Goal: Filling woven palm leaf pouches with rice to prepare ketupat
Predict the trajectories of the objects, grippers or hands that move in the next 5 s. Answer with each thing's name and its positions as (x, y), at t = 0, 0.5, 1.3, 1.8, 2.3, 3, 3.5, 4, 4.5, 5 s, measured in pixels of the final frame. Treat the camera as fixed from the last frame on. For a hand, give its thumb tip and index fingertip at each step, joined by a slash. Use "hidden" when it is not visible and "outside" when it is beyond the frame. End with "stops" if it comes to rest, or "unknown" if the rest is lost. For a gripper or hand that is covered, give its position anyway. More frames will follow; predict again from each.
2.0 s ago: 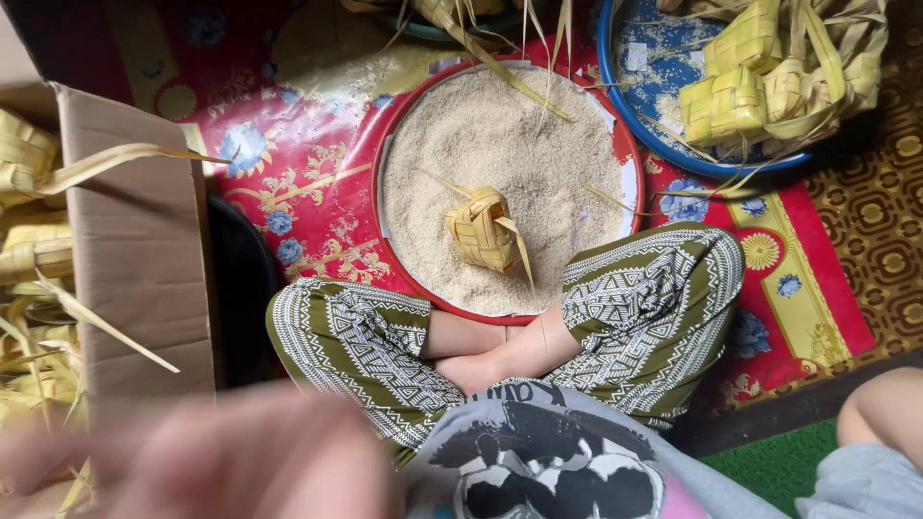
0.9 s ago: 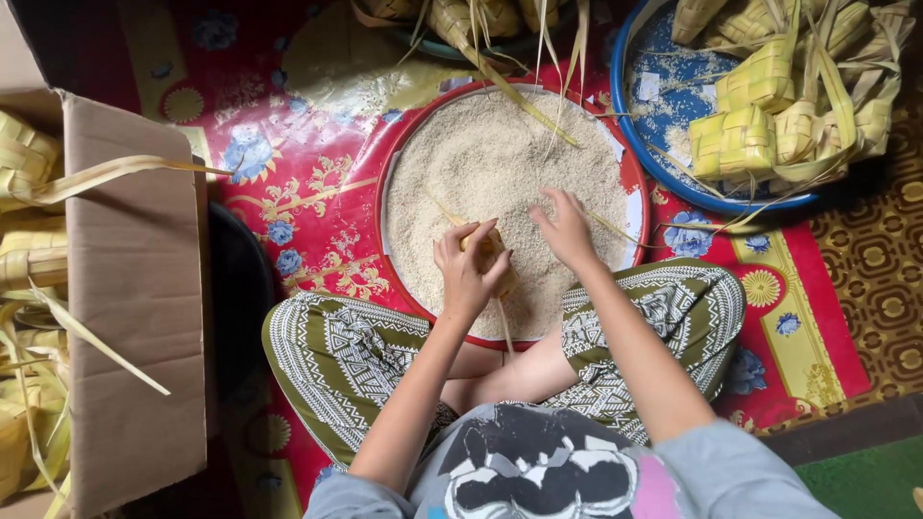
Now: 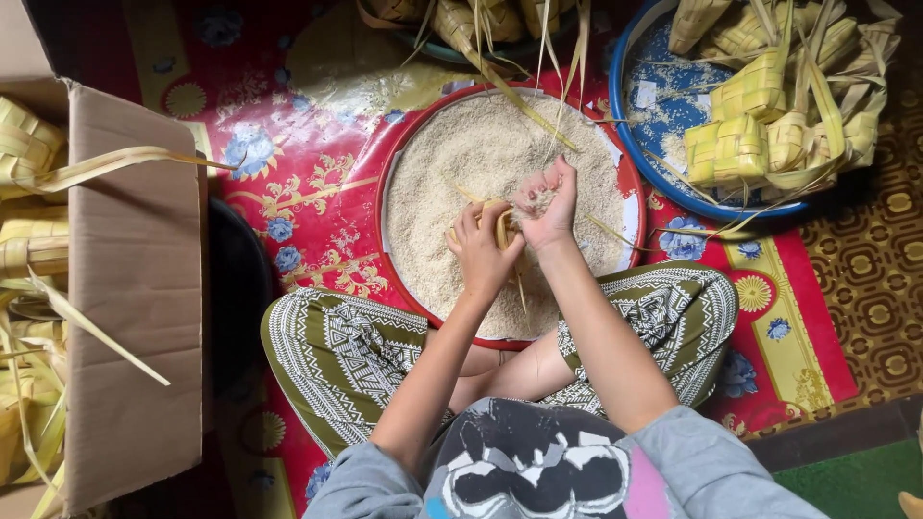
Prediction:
left hand: (520, 234)/(505, 207) (509, 214)/(492, 189) (521, 231)/(504, 204) (521, 229)/(502, 204) (519, 236)/(504, 216) (527, 256)/(501, 247) (525, 244)/(510, 240) (528, 246)/(512, 235) (530, 241)/(514, 229) (533, 238)/(514, 232)
right hand: (561, 157)/(556, 191) (530, 237)/(554, 240) (549, 156)/(546, 190) (517, 220)/(533, 227) (549, 161)/(551, 201) (514, 216)/(518, 208) (535, 209)/(543, 208) (543, 195)/(535, 201) (548, 173)/(543, 198) (508, 205)/(517, 188)

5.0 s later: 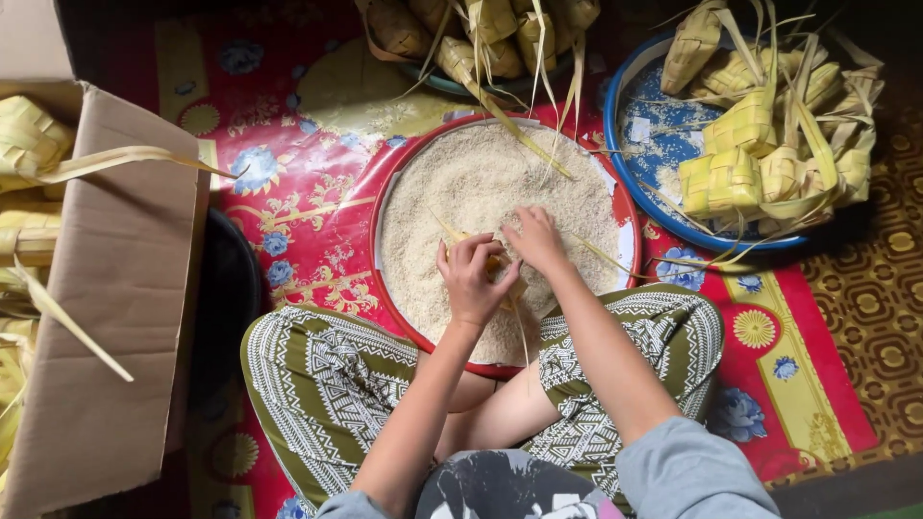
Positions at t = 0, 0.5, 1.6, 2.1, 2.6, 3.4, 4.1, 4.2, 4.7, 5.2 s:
left hand: (518, 261)/(500, 255) (520, 257)/(501, 252) (515, 251)/(498, 248) (512, 252)/(492, 248) (513, 249)/(498, 245) (512, 245)/(495, 241) stops
right hand: (498, 232)/(508, 216) (498, 220)/(523, 221) (490, 214)/(507, 222) (505, 167)/(505, 193) (483, 224)/(501, 236) (486, 218)/(472, 202) (489, 223)/(507, 224) (485, 227)/(504, 235) (520, 180)/(513, 196) (518, 160)/(525, 194)

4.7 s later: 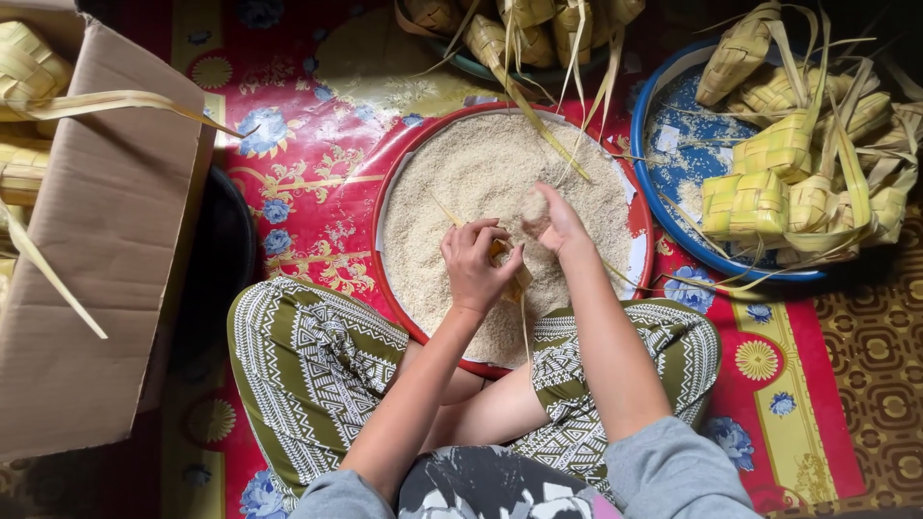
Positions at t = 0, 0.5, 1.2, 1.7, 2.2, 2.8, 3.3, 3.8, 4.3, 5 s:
woven palm leaf pouch: (503, 261) (502, 259) (485, 256) (495, 252) (495, 255) (495, 256) (495, 264) (498, 255) stops
left hand: (519, 247)/(504, 241) (517, 245)/(503, 238) (484, 239)/(478, 235) (509, 240)/(493, 228) (513, 239)/(495, 230) (512, 244)/(495, 231) (500, 230)/(494, 235) (514, 242)/(497, 233) stops
right hand: (536, 180)/(527, 196) (537, 161)/(541, 197) (511, 214)/(532, 222) (523, 160)/(523, 189) (493, 215)/(523, 214) (507, 155)/(509, 189) (502, 224)/(491, 207) (520, 156)/(524, 189) (505, 233)/(530, 226) (510, 156)/(502, 173)

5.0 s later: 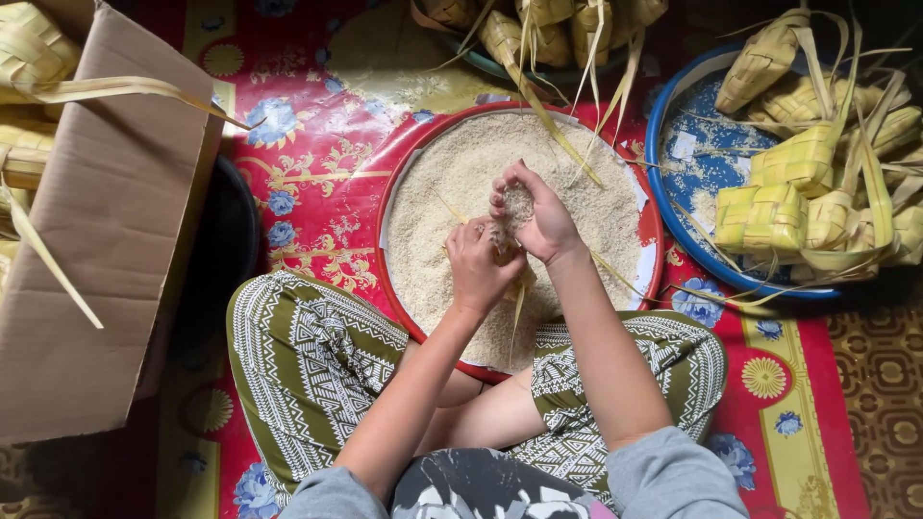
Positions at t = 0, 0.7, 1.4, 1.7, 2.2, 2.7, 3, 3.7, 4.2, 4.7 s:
right hand: (521, 163)/(513, 181) (508, 193)/(511, 198) (506, 211)/(516, 188) (497, 216)/(498, 213) (509, 178)/(507, 196) (507, 244)/(532, 239) (523, 191)/(517, 196) (515, 254)/(519, 258) (515, 188)/(511, 190) (503, 222)/(507, 217)

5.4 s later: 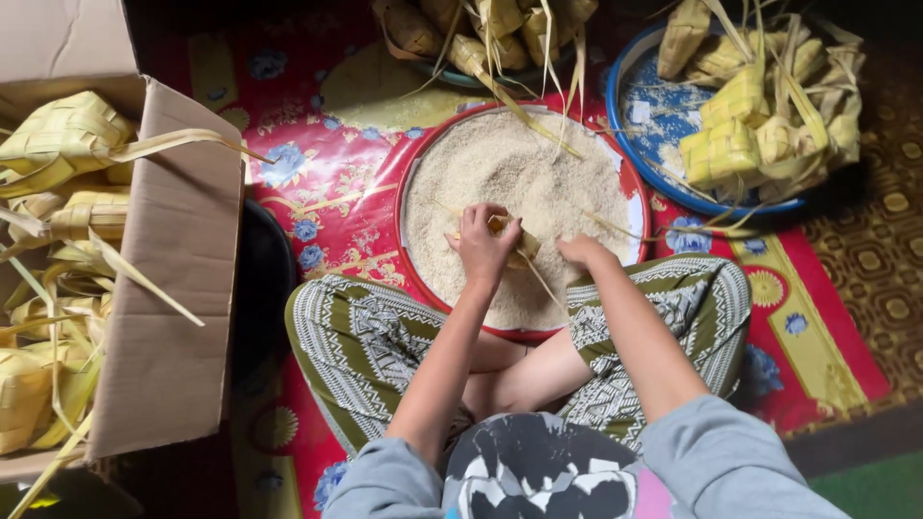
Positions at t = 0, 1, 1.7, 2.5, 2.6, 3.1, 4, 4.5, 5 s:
left hand: (519, 221)/(504, 214) (516, 221)/(498, 207) (504, 229)/(493, 218) (528, 217)/(510, 204) (523, 216)/(507, 203) (523, 220)/(507, 206) (524, 211)/(505, 196) stops
right hand: (552, 239)/(572, 236) (517, 301)/(546, 257) (529, 246)/(546, 213) (543, 211)/(546, 223) (560, 194)/(556, 215) (555, 157)/(552, 183) (556, 158)/(553, 182) (528, 140)/(528, 167) (503, 210)/(510, 192)

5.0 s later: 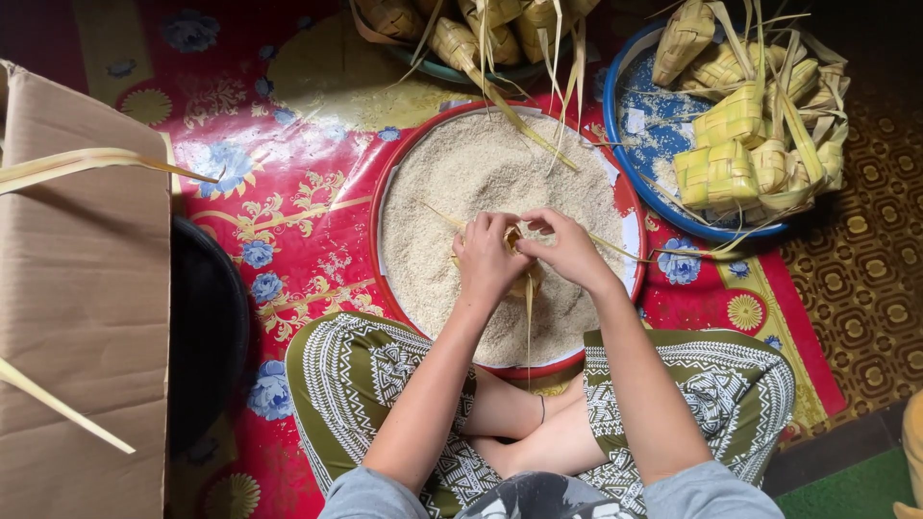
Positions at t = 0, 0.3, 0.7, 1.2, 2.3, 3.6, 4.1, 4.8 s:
right hand: (515, 243)/(520, 220) (515, 238)/(517, 230) (545, 256)/(561, 258) (562, 227)/(544, 233) (557, 226)/(555, 232) (569, 206)/(559, 206) (523, 228)/(516, 210) (495, 315)/(524, 264)

